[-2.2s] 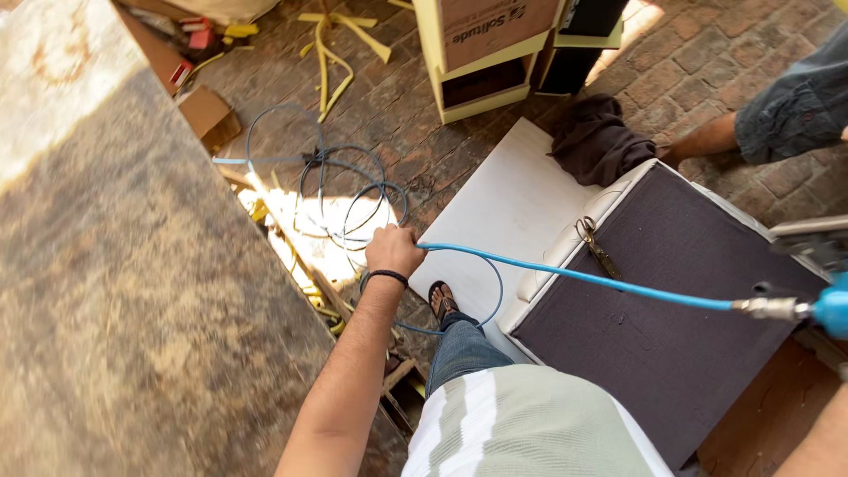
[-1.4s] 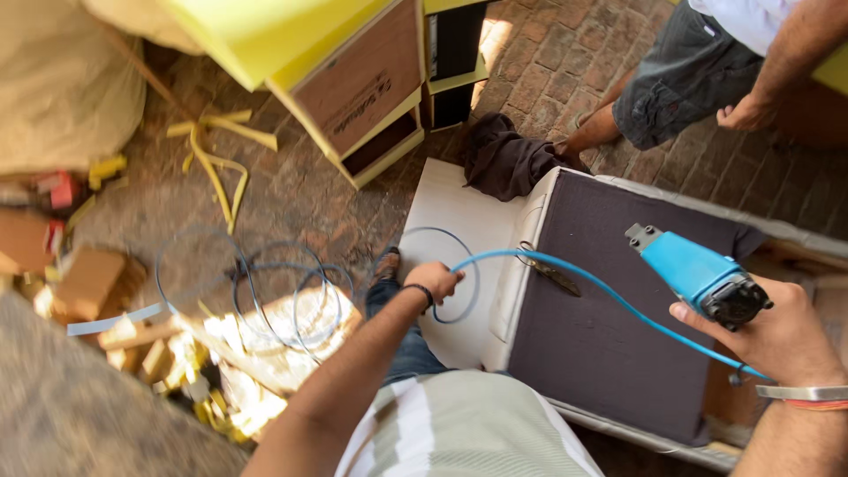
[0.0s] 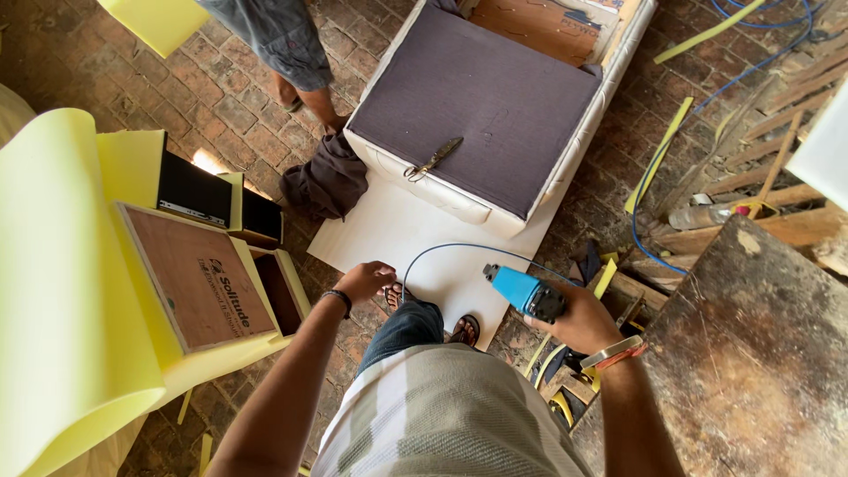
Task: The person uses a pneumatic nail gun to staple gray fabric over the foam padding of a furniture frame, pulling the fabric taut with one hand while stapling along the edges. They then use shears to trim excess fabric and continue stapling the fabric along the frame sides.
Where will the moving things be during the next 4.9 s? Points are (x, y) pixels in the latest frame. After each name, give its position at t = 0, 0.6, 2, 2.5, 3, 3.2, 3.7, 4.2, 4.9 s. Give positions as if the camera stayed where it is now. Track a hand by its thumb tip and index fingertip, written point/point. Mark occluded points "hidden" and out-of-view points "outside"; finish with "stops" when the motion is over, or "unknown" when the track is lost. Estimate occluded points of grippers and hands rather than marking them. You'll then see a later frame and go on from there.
blue pneumatic staple gun: (527, 293) (525, 276) (484, 190) (423, 119) (402, 107) (404, 111) (396, 114) (390, 122) (385, 135)
blue air hose: (457, 244) (453, 238) (390, 208) (374, 187) (449, 145) (457, 157) hidden hidden hidden
left hand: (396, 276)/(394, 271) (380, 266)/(381, 262) (365, 181)/(363, 183) (374, 147)/(364, 143) (371, 141)/(366, 143) (371, 140)/(362, 140) (373, 145)/(369, 145) (368, 141)/(360, 143) (365, 150)/(357, 150)
right hand: (531, 320)/(535, 301) (523, 301)/(538, 306) (483, 201)/(490, 188) (426, 127)/(432, 121) (400, 119)/(409, 119) (402, 122)/(412, 121) (398, 125)/(406, 123) (390, 133)/(398, 133) (387, 145)/(394, 144)

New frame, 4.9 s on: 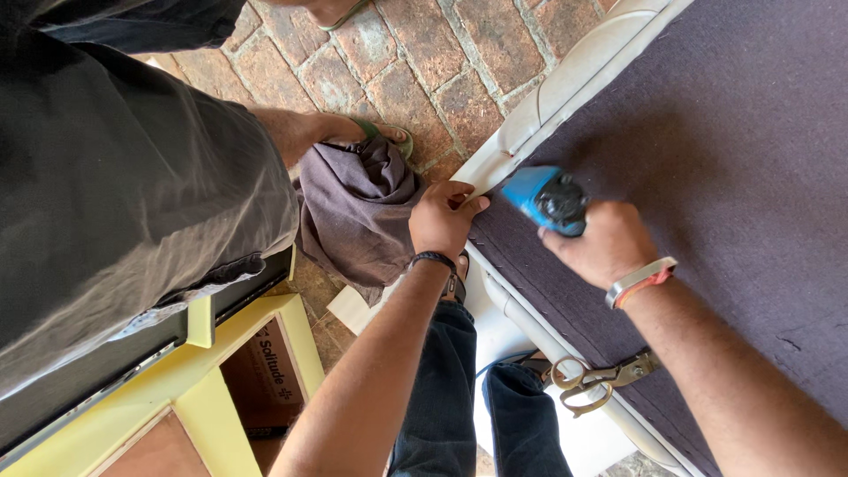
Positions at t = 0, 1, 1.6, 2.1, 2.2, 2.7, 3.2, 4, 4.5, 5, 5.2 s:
blue pneumatic staple gun: (546, 200) (516, 228) (764, 453) outside outside outside outside outside outside hidden hidden
blue air hose: hidden hidden outside outside outside outside outside outside outside (564, 451) (564, 451)
brass-handled shears: (610, 378) (610, 378) (610, 378) (597, 350) (595, 362) outside outside outside outside hidden hidden
left hand: (486, 203)/(468, 191) (413, 238)/(418, 234) (575, 334)/(573, 321) (544, 339)/(539, 327) (546, 350)/(543, 338) outside outside outside outside outside outside
right hand: (547, 232)/(561, 231) (518, 255)/(538, 247) (725, 456)/(722, 464) outside outside outside outside outside outside outside outside

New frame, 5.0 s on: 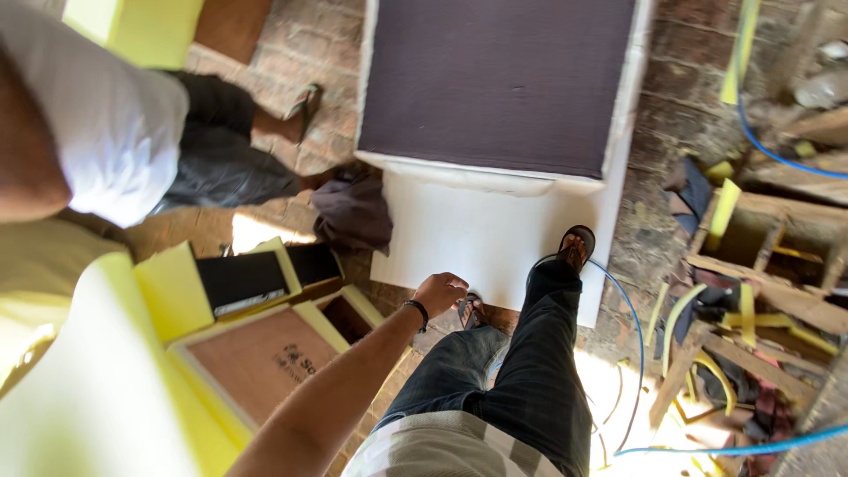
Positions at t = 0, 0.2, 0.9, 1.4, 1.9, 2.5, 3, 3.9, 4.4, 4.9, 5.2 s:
loose gray fabric piece: (352, 209) (352, 209) (352, 209) (352, 209) (352, 209) (354, 211) (425, 192) (527, 101) (533, 127) (512, 134) (484, 129)
left hand: (471, 289)/(470, 284) (455, 294)/(455, 290) (530, 232)/(532, 228) (456, 255)/(458, 253) (373, 217)/(369, 213) (374, 249)/(380, 250) (491, 222)/(497, 220) (475, 107)/(465, 92) (308, 74)/(314, 60) (559, 18)/(545, 10) (526, 29)/(532, 17)
right hand: (772, 371)/(813, 367) (724, 382)/(751, 376) (800, 298)/(821, 287) (545, 188)/(551, 173) (478, 252)/(484, 247) (491, 257)/(496, 254) (489, 211)/(492, 198) outside outside outside (571, 71)/(578, 57)

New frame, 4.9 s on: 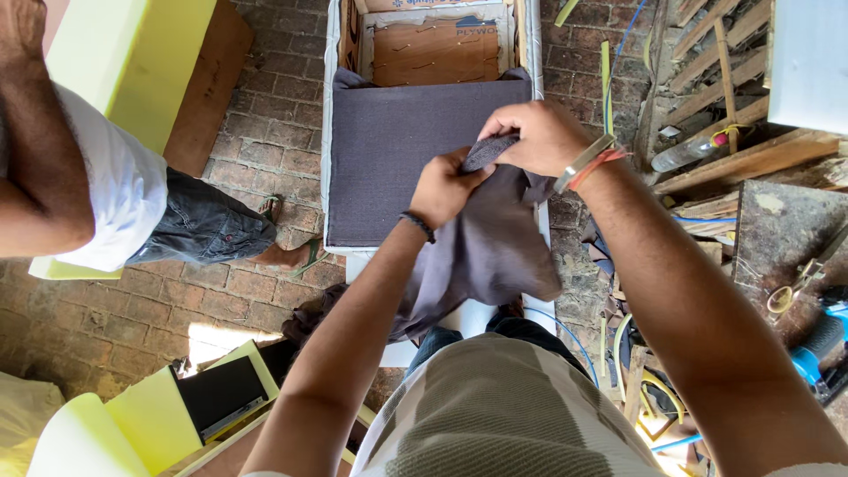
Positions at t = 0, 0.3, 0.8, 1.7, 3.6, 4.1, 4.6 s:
loose gray fabric piece: (484, 245) (462, 243) (465, 220) (419, 213) (549, 161) outside outside
left hand: (497, 174)/(485, 165) (480, 183)/(481, 174) (458, 192)/(436, 157) (291, 154)/(294, 143) (297, 116)/(324, 117) unknown
right hand: (496, 158)/(485, 141) (507, 197)/(508, 186) (478, 146)/(473, 139) (524, 176)/(529, 187) outside/(835, 17) outside (528, 15)/(524, 17)

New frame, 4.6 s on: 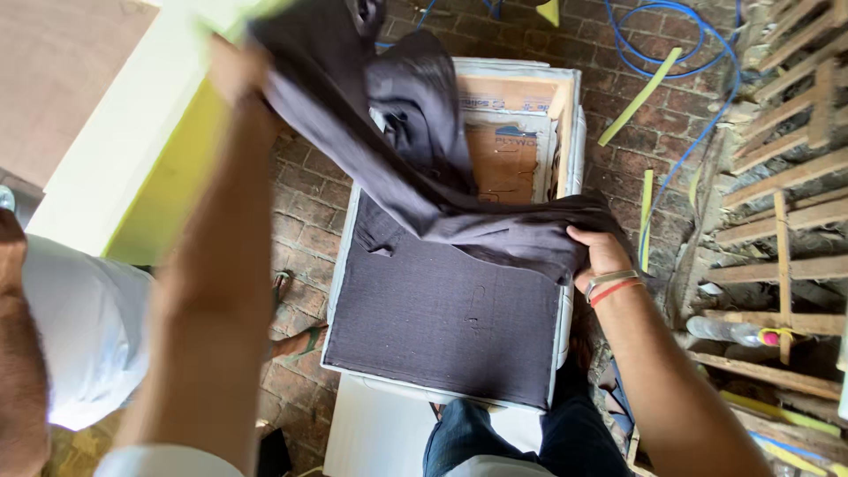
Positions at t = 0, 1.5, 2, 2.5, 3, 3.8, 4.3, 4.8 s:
blue pneumatic staple gun: hidden hidden hidden hidden outside outside (597, 253) (549, 238)
blue air hose: outside outside outside outside outside outside outside (632, 362)
loose gray fabric piece: (404, 172) (461, 121) (463, 129) (478, 165) (501, 235) (482, 205) (483, 144) (512, 103)
left hand: (319, 58)/(307, 57) (510, 166)/(519, 176) (523, 181)/(529, 188) (532, 245)/(524, 237) (564, 323)/(571, 319) (482, 319)/(495, 309) (460, 165)/(461, 157) (529, 83)/(528, 79)
right hand: (568, 224)/(564, 216) (532, 159)/(525, 153) (541, 164)/(536, 155) (574, 277)/(569, 270) outside outside (596, 283)/(601, 254) (551, 264)/(547, 238)

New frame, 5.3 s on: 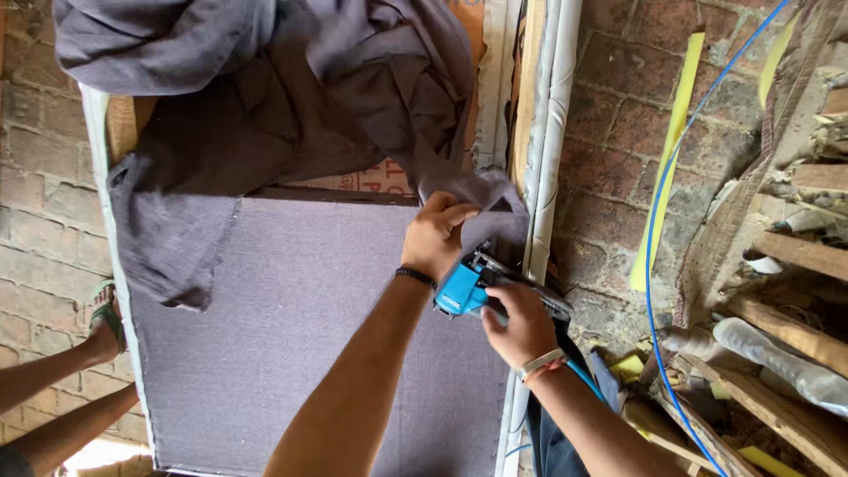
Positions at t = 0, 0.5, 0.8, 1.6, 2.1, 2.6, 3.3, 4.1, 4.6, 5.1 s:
blue pneumatic staple gun: (474, 289) (502, 305) (502, 305) (502, 305) (490, 294) (572, 243) (562, 236) stops
blue air hose: (587, 382) (585, 375) (585, 375) (585, 375) (598, 378) (616, 390) (642, 406) (612, 395) (610, 388) (607, 385)
loose gray fabric piece: (292, 99) (302, 98) (308, 101) (311, 101) (311, 111) (310, 116) (308, 117) (285, 121) (296, 112) (300, 111)
left hand: (461, 215)/(473, 208) (468, 206)/(469, 195) (490, 203)/(487, 194) (495, 204)/(499, 195) (493, 217)/(500, 210) (496, 220)/(505, 206) (470, 193)/(474, 189) (395, 123)/(381, 118) (498, 182)/(490, 183) (480, 177)/(468, 160)
right hand: (485, 301)/(489, 274) (518, 199)/(527, 190) (510, 204)/(510, 194) (530, 205)/(530, 202) (486, 325)/(488, 296) (564, 274)/(574, 263) (555, 261)/(560, 258) (555, 261)/(550, 245) stops

